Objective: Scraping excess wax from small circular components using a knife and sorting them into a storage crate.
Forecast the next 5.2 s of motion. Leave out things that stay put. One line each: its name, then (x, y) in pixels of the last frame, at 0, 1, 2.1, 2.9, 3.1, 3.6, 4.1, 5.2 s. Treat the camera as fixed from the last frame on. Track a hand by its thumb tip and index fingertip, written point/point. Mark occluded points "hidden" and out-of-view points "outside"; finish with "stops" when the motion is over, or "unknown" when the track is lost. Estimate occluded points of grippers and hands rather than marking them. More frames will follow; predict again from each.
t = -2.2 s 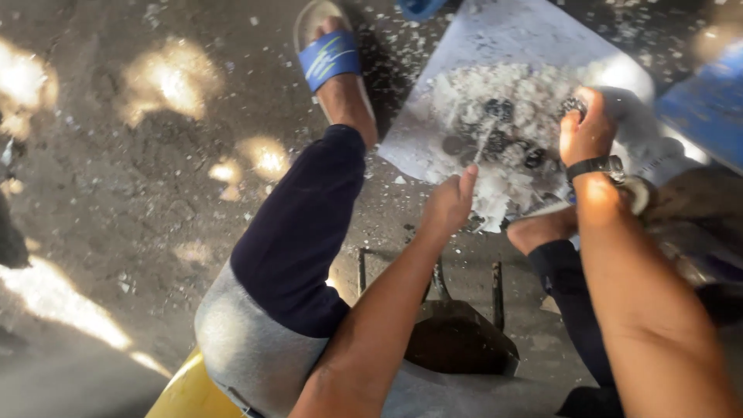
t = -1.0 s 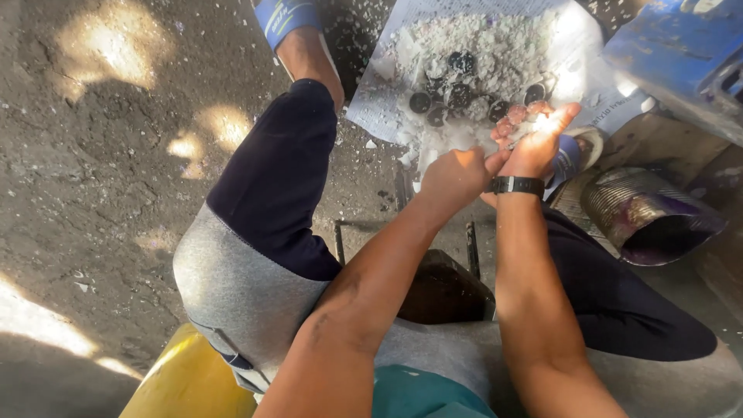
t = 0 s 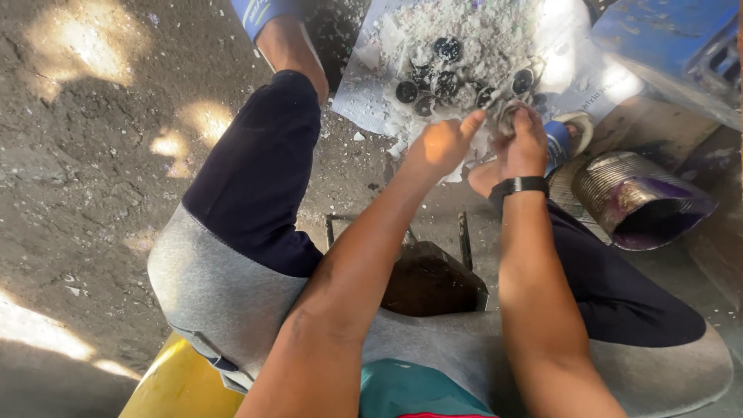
knife: (488, 108) (499, 121) (425, 97) (486, 143) (505, 157) (563, 200) (569, 173) (567, 135)
small round waxy component: hidden hidden hidden (532, 114) (543, 176) (583, 179) (600, 165) (551, 156)
left hand: (486, 112)/(466, 149) (472, 131)/(452, 138) (421, 103)/(417, 149) (501, 162)/(485, 148) (569, 212)/(520, 192) (566, 219)/(515, 202) (566, 178)/(532, 183) (557, 155)/(503, 159)
right hand: (519, 109)/(517, 102) (484, 126)/(482, 108) outside (541, 107)/(535, 115) (555, 160)/(539, 172) (623, 165)/(590, 148) (690, 158)/(611, 134) (551, 148)/(564, 146)

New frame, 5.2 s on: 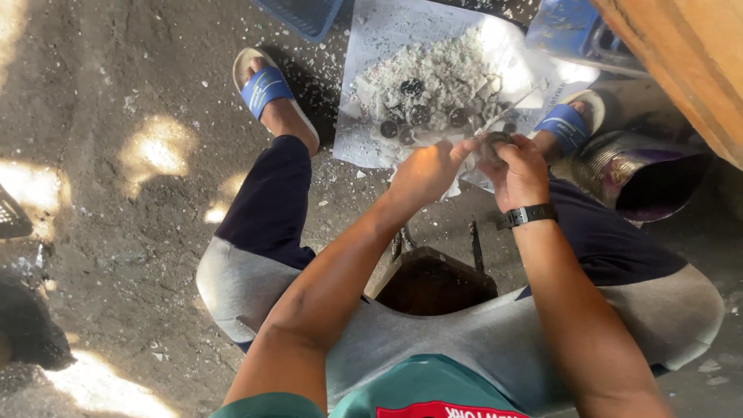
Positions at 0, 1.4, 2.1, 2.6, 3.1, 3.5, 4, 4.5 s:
knife: (490, 125) (476, 134) (389, 138) (417, 169) (408, 153) (418, 148) (453, 128) (475, 150)
small round waxy component: (498, 146) (496, 140) (493, 124) hidden hidden hidden hidden hidden
small round waxy component: hidden hidden hidden hidden hidden (482, 99) (486, 131) (478, 139)
left hand: (478, 141)/(455, 158) (470, 143)/(452, 171) (382, 168)/(373, 178) (402, 179)/(402, 185) (384, 178)/(395, 176) (413, 160)/(390, 173) (434, 158)/(421, 163) (452, 165)/(459, 179)
right hand: (496, 140)/(506, 135) (492, 132)/(496, 125) (478, 126)/(485, 123) (449, 29)/(454, 33) (500, 93)/(519, 87) (485, 103)/(498, 100) (487, 115)/(483, 109) (527, 128)/(491, 115)

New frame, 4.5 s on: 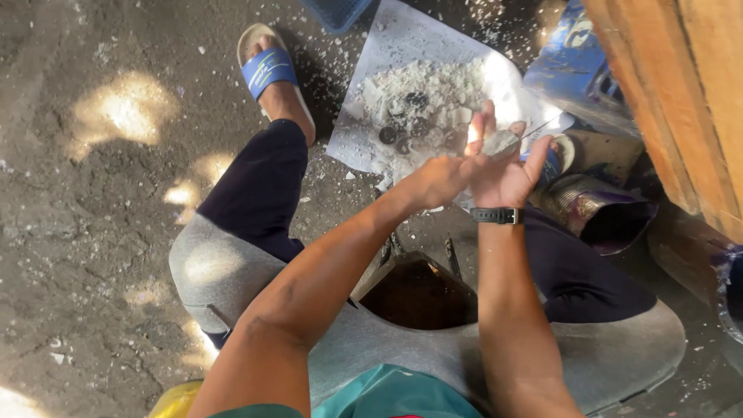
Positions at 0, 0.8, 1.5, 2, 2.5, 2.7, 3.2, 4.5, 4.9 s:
knife: (499, 151) (506, 142) (462, 138) (483, 157) (444, 154) (429, 169) (425, 176) (468, 137) (494, 160)
small round waxy component: (500, 143) (506, 125) (477, 164) (484, 145) (478, 166) (487, 168) (476, 122) hidden hidden
left hand: (480, 159)/(472, 180) (488, 153)/(471, 166) (451, 149)/(431, 172) (453, 174)/(445, 176) (432, 182)/(417, 186) (411, 189)/(408, 186) (406, 191)/(406, 181) (439, 172)/(438, 166) (475, 171)/(474, 165)
right hand: (546, 139)/(519, 122) (570, 123)/(514, 108) (495, 155)/(481, 153) (479, 147)/(478, 133) (477, 168)/(484, 160) (482, 168)/(490, 161) (474, 118)/(468, 118) (483, 142)/(482, 143) (531, 144)/(488, 136)

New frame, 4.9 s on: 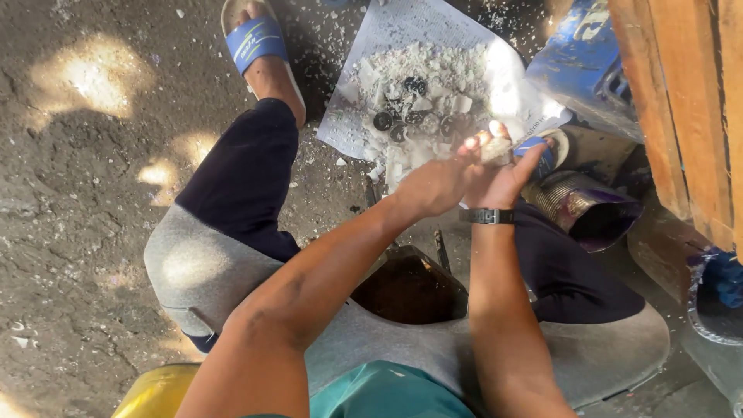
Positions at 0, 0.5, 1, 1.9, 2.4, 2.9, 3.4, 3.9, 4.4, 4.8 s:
knife: (497, 157) (480, 151) (480, 169) (484, 154) (485, 159) (486, 165) (461, 136) (473, 159) (472, 133) (500, 147)
small round waxy component: (496, 150) (485, 136) (472, 167) (499, 154) (495, 147) (479, 165) (479, 167) (472, 165) (476, 165) (498, 149)
left hand: (477, 169)/(475, 161) (468, 155)/(456, 167) (438, 175)/(451, 175) (459, 174)/(452, 174) (480, 174)/(464, 179) (446, 170)/(450, 175) (439, 166)/(449, 165) (435, 177)/(449, 176) (463, 151)/(435, 164) (490, 156)/(477, 172)
right hand: (537, 143)/(492, 132) (511, 124)/(483, 137) (478, 148)/(467, 154) (507, 152)/(502, 138) (532, 139)/(496, 132) (503, 152)/(489, 148) (489, 159)/(486, 152) (468, 165)/(467, 155) (477, 167)/(485, 150) (515, 143)/(495, 138)

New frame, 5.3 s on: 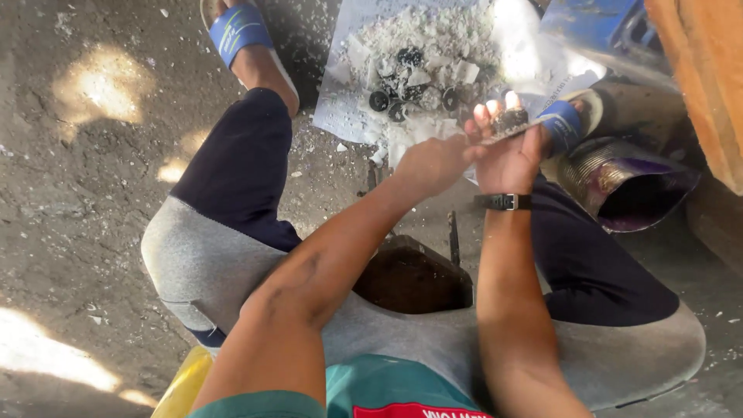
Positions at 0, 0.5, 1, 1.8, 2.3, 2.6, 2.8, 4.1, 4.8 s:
knife: (502, 136) (424, 138) (395, 130) (449, 120) (504, 127) (490, 136) (481, 141) (492, 124) (472, 132)
small round waxy component: (511, 121) (508, 104) hidden hidden hidden hidden hidden hidden hidden
small round waxy component: hidden hidden hidden (467, 117) (494, 119) (494, 127) (494, 135) (495, 123) (483, 134)
left hand: (475, 159)/(459, 162) (408, 166)/(415, 160) (375, 157)/(392, 156) (427, 155)/(419, 157) (480, 144)/(466, 153) (475, 142)/(458, 155) (464, 149)/(449, 154) (475, 139)/(458, 148) (442, 150)/(448, 145)
right hand: (534, 121)/(496, 107) (501, 92)/(501, 100) outside/(439, 5) (473, 102)/(465, 97) (550, 99)/(501, 101) (536, 112)/(492, 116) (530, 117)/(521, 121) (505, 118)/(499, 111) (482, 120)/(482, 116)

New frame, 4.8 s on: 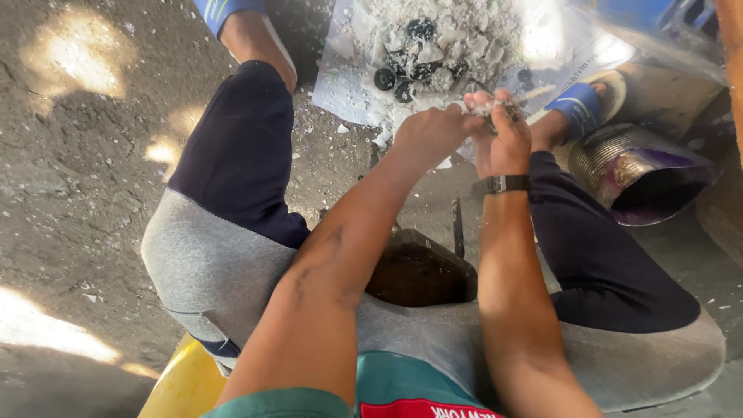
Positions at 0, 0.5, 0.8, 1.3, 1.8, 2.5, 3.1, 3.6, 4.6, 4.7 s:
knife: (488, 113) (509, 109) (544, 142) (524, 137) (497, 144) hidden hidden (459, 94) (532, 161) (531, 164)
small round waxy component: (499, 115) (509, 114) (537, 122) (552, 123) (522, 128) outside hidden hidden hidden hidden
small round waxy component: hidden hidden hidden hidden hidden hidden (444, 72) (478, 106) (529, 163) (534, 163)
left hand: (453, 131)/(461, 126) (493, 129)/(478, 126) (485, 168)/(490, 163) (470, 179)/(463, 177) (442, 176)/(450, 169) (399, 215)/(408, 208) (358, 182)/(353, 182) (408, 130)/(420, 122) (504, 172)/(487, 151) (504, 176)/(494, 150)
right hand: (501, 99)/(500, 94) (522, 106)/(517, 102) (573, 113)/(527, 114) (595, 120)/(556, 95) (532, 122)/(515, 107) outside (431, 80)/(450, 67) (491, 82)/(478, 75) (604, 161)/(535, 157) (606, 160)/(538, 154)

